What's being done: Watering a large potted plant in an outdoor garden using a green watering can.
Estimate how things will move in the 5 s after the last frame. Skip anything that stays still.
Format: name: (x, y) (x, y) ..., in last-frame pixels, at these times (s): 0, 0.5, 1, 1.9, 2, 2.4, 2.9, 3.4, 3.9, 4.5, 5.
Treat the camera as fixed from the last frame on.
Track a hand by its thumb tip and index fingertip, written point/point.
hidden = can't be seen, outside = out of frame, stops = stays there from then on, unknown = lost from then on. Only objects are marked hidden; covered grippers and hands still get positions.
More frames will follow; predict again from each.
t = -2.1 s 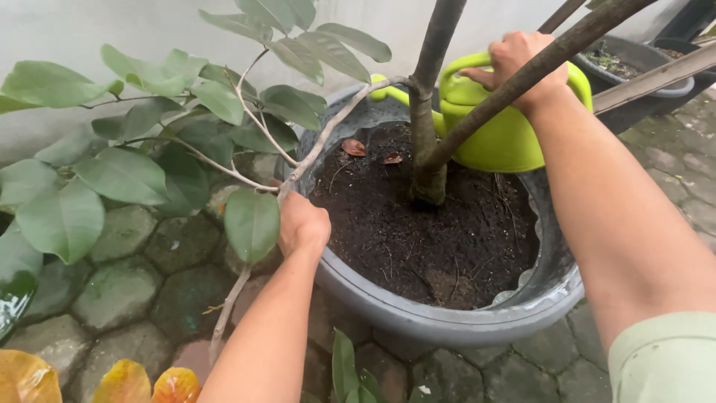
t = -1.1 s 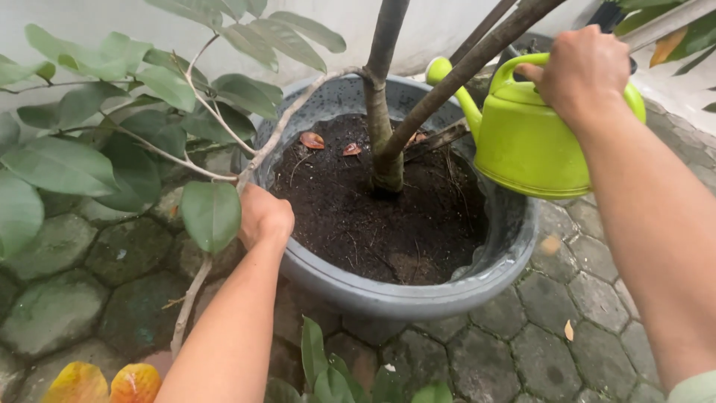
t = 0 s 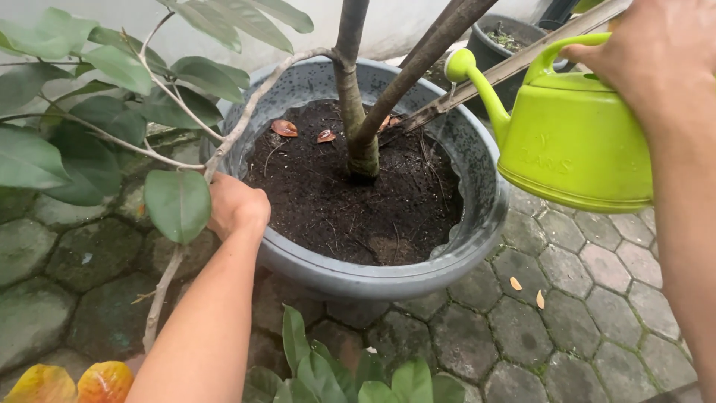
green watering can: (584, 139) (609, 149) (586, 153) (551, 161) (545, 159) (557, 174) (525, 146) (501, 111) (523, 122) (558, 128) (536, 115)
right hand: (563, 56)/(627, 32) (600, 54)/(649, 35) (560, 67)/(623, 53) (512, 81)/(570, 59) (505, 82)/(568, 64) (508, 97)/(587, 64) (495, 72)/(570, 42) (488, 36)/(534, 28) (517, 41)/(564, 27) (551, 36)/(604, 25) (539, 24)/(578, 22)

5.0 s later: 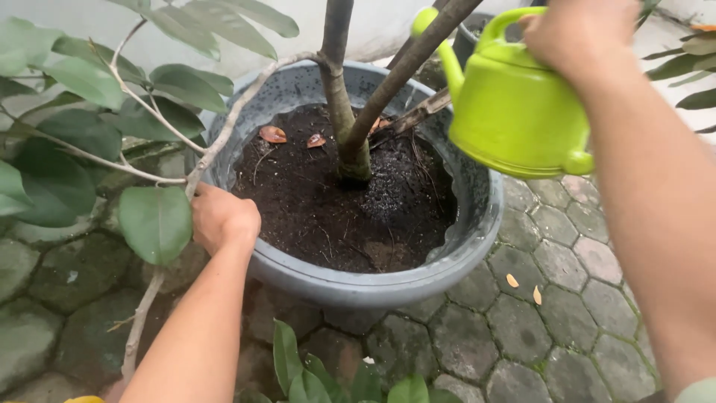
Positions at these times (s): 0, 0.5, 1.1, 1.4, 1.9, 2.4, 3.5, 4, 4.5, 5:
green watering can: (524, 110) (444, 104) (455, 114) (468, 118) (464, 122) (463, 130) (535, 178) (440, 182) (432, 194) (407, 176)
left hand: (239, 205)/(194, 186) (241, 204)/(200, 190) (237, 203)/(201, 189) (241, 202)/(200, 188) (239, 201)/(203, 187) (241, 202)/(197, 188) (241, 203)/(217, 198) (238, 204)/(204, 192) (238, 203)/(220, 197) (237, 202)/(210, 195)
right hand: (521, 20)/(559, 16) (445, 21)/(452, 14) (433, 46)/(452, 22) (432, 58)/(475, 51) (427, 63)/(477, 55) (425, 66)/(478, 56) (478, 122)/(534, 85) (401, 118)/(443, 97) (381, 128)/(427, 107) (378, 105)/(411, 93)

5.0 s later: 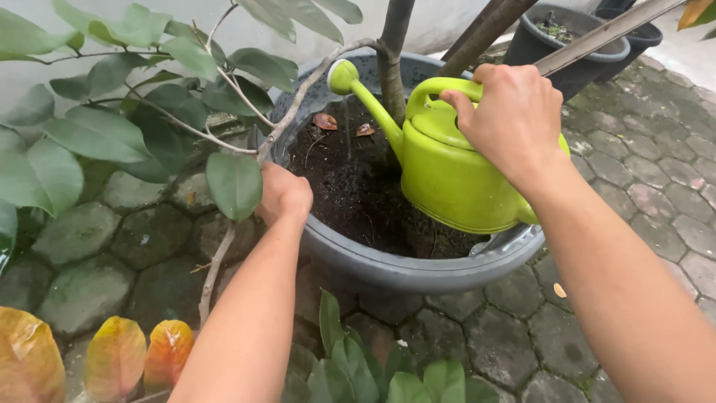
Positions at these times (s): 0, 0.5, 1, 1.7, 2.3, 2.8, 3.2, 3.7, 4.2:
green watering can: (464, 168) (466, 181) (539, 195) (441, 171) (567, 208) (658, 229) (617, 219) (470, 191) (415, 170)
left hand: (293, 179)/(270, 170) (296, 180)/(264, 166) (293, 178)/(265, 166) (295, 179)/(261, 165) (295, 178)/(258, 162) (298, 179)/(260, 162) (294, 181)/(250, 160) (288, 180)/(241, 154) (295, 176)/(266, 161)
right hand: (445, 95)/(479, 85) (446, 106)/(476, 92) (501, 126)/(569, 94) (427, 96)/(456, 86) (544, 131)/(594, 113) (645, 155)/(683, 167) (602, 140)/(646, 118) (444, 121)/(445, 98) (398, 88)/(396, 89)

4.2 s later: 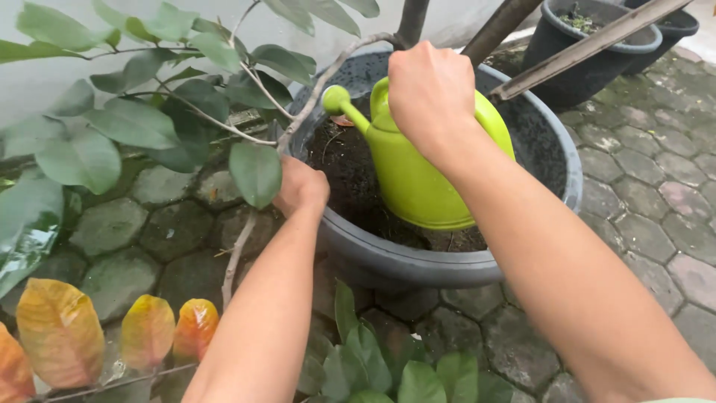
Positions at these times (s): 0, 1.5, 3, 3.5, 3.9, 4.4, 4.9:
green watering can: (431, 166) (433, 146) (609, 200) (637, 186) (600, 169) (622, 171) (669, 183)
right hand: (414, 85)/(412, 86) (388, 79)/(427, 72) (565, 126)/(625, 107) (607, 103)/(678, 91) (576, 87)/(648, 64) (600, 91)/(669, 73) (638, 83)/(711, 87)

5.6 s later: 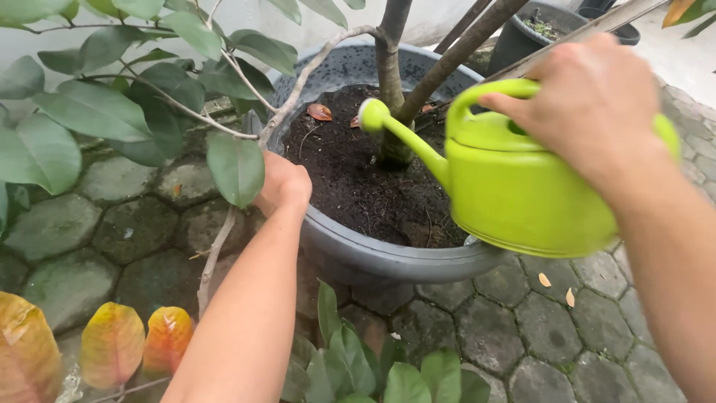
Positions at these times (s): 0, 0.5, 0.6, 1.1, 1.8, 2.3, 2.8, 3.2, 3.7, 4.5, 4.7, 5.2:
green watering can: (535, 181) (467, 172) (474, 170) (520, 178) (645, 201) (537, 190) (621, 201) (592, 185) (633, 190) (608, 181) (615, 181) (604, 200)
left hand: (292, 167)/(260, 153) (288, 168)/(263, 158) (288, 167)/(262, 155) (287, 165)/(264, 156) (287, 165)/(269, 159) (276, 159)/(262, 155) stops
right hand: (481, 105)/(533, 86) (422, 94)/(460, 88) (428, 97)/(474, 95) (470, 115)/(502, 80) (588, 141)/(644, 114) (506, 112)/(567, 91) (570, 124)/(635, 100) (587, 96)/(653, 105) (622, 92)/(673, 104) (605, 91)/(650, 93) (621, 86)/(664, 80) (592, 102)/(650, 108)

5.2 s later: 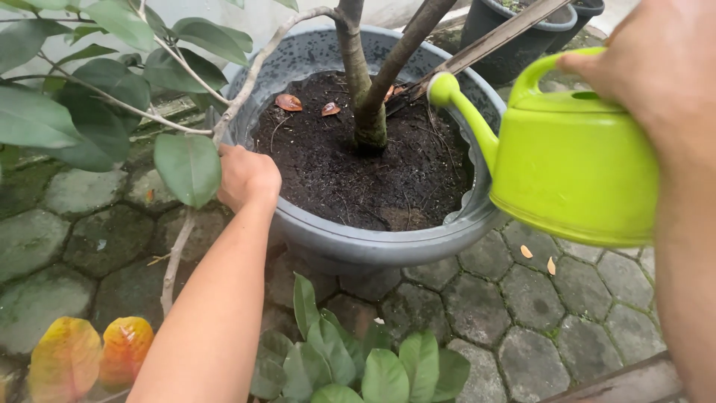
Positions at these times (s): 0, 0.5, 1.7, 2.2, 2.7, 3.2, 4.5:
green watering can: (580, 166) (492, 104) (547, 74) (563, 78) (598, 99) (608, 108) (564, 139)
right hand: (560, 65)/(619, 67) (462, 27)/(481, 6) outside outside (577, 14)/outside (571, 29)/(624, 5) (514, 43)/(574, 20)

